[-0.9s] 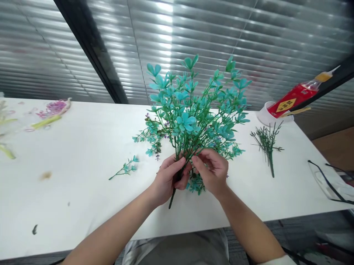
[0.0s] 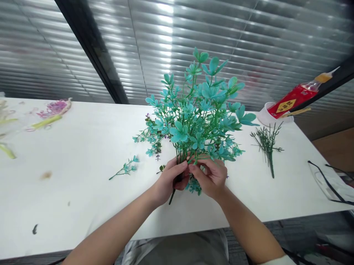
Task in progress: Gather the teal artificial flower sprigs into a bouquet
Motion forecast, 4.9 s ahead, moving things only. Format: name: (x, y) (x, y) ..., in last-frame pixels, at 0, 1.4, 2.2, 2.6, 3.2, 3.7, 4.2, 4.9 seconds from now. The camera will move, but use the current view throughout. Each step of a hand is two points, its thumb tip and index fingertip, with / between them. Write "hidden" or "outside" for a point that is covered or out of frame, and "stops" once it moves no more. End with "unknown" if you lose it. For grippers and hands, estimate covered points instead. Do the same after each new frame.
teal artificial flower bouquet: (196, 118) (186, 124) (186, 125) (180, 122) (185, 118) (194, 114) (186, 107) (174, 99)
left hand: (192, 161)/(184, 171) (180, 152)/(197, 170) (173, 156)/(205, 167) (177, 161)/(200, 161) (184, 168)/(190, 160) (189, 173)/(185, 168) (184, 159)/(189, 143) (181, 154)/(176, 139)
right hand: (190, 165)/(189, 166) (182, 170)/(179, 159) (185, 175)/(186, 172) (187, 174)/(189, 170) (188, 172)/(190, 169) (190, 170)/(189, 165) (184, 164)/(188, 156) (185, 160)/(186, 151)

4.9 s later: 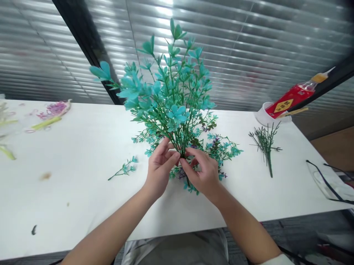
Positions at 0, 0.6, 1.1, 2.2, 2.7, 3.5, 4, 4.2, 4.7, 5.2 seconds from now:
teal artificial flower bouquet: (171, 99) (170, 105) (161, 104) (160, 97) (162, 94) (166, 93) (173, 91) (173, 91) (175, 84) (173, 87)
left hand: (180, 154)/(175, 139) (181, 153)/(174, 140) (184, 154)/(182, 149) (184, 154)/(183, 151) (185, 160)/(187, 153) (185, 162)/(184, 150) (186, 162)/(188, 147) (186, 162)/(188, 148) (188, 171)/(194, 162) (188, 165)/(190, 149)
right hand: (183, 160)/(185, 151) (190, 155)/(186, 151) (189, 159)/(183, 155) (188, 157)/(189, 156) (190, 157)/(189, 156) (189, 160)/(190, 156) (190, 158)/(192, 155) (190, 159)/(191, 155) (193, 165)/(195, 159) (192, 159)/(190, 159)

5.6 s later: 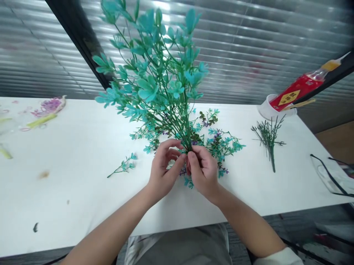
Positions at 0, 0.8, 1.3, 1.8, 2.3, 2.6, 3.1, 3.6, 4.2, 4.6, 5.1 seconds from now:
teal artificial flower bouquet: (163, 82) (170, 90) (167, 96) (168, 99) (157, 106) (158, 107) (156, 99) (159, 98) (159, 98) (160, 100) (157, 98)
left hand: (184, 157)/(182, 144) (184, 158)/(188, 146) (184, 158)/(184, 148) (185, 158)/(183, 150) (180, 152)/(177, 155) (179, 152)/(176, 159) (183, 152)/(179, 157) (184, 152)/(178, 156) (185, 154)/(183, 155) (186, 156)/(180, 160) (185, 157)/(184, 158)
right hand: (189, 154)/(187, 153) (190, 154)/(190, 151) (187, 156)/(188, 151) (187, 155)/(186, 153) (182, 158)/(180, 154) (182, 160)/(181, 156) (183, 160)/(182, 156) (183, 157)/(182, 156) (184, 158)/(185, 155) (185, 161)/(184, 159) (186, 163)/(185, 160)

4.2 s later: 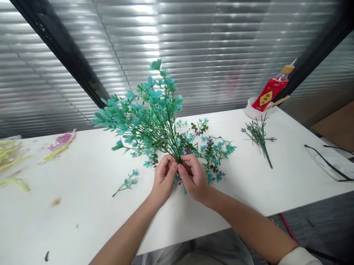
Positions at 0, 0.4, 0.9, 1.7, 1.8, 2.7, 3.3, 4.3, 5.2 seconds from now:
teal artificial flower bouquet: (150, 119) (151, 120) (149, 120) (150, 117) (150, 116) (149, 119) (146, 123) (149, 119) (128, 122)
left hand: (178, 162)/(178, 164) (179, 164)/(176, 169) (179, 165)/(179, 167) (174, 165)/(167, 160) (174, 165)/(169, 158) (180, 165)/(173, 159) (179, 163)/(169, 161) (175, 165)/(152, 147) (167, 154)/(167, 147)
right hand: (179, 166)/(179, 164) (180, 169)/(178, 168) (180, 171)/(179, 168) (179, 170)/(178, 164) (179, 170)/(178, 164) (180, 169)/(176, 162) (178, 171)/(175, 164) (179, 167)/(178, 160) (201, 144)/(205, 151)

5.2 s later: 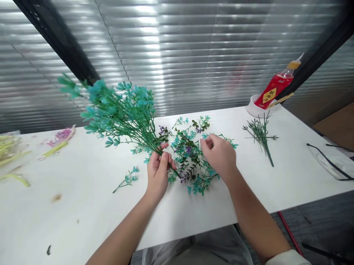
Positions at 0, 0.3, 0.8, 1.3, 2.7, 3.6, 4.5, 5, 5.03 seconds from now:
teal artificial flower bouquet: (127, 118) (142, 107) (150, 99) (155, 99) (150, 110) (143, 121) (145, 104) (168, 106) (170, 106)
purple-tipped sprig with dark green leaves: (210, 145) (210, 145) (209, 146) (201, 150) (190, 150) (196, 135) (198, 135) (189, 152) (189, 152)
left hand: (168, 150)/(168, 144) (164, 152)/(167, 144) (163, 154)/(170, 145) (169, 154)/(171, 145) (180, 159)/(168, 152) (175, 156)/(162, 154) (167, 154)/(167, 146) (174, 163)/(183, 155) (174, 163)/(184, 155)
right hand: (202, 141)/(205, 148) (211, 149)/(213, 153) (215, 138)/(213, 140) (200, 149)/(202, 155) (191, 154)/(194, 159) (212, 133)/(214, 138) (200, 143)/(201, 145) (187, 155)/(188, 155) (187, 155)/(188, 155)

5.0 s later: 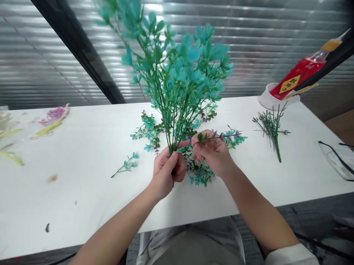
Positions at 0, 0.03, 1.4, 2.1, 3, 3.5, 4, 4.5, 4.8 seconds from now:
teal artificial flower bouquet: (176, 82) (177, 83) (195, 92) (196, 92) (195, 91) (193, 91) (191, 95) (190, 98) (192, 98)
purple-tipped sprig with dark green leaves: (213, 137) (213, 137) (206, 134) (203, 132) (201, 137) (200, 141) (196, 133) (193, 138) (192, 136)
left hand: (178, 151)/(188, 143) (178, 151)/(189, 144) (178, 148)/(189, 167) (180, 149)/(190, 164) (178, 149)/(188, 164) (180, 148)/(187, 162) (175, 145)/(184, 165) (177, 146)/(180, 166) (174, 142)/(178, 159)
right hand: (194, 144)/(195, 144) (194, 144)/(194, 144) (186, 148)/(187, 146) (186, 148)/(188, 153) (180, 158)/(184, 153) (178, 158)/(183, 156) (181, 149)/(181, 149) (179, 154)/(180, 153) (183, 153)/(184, 150)

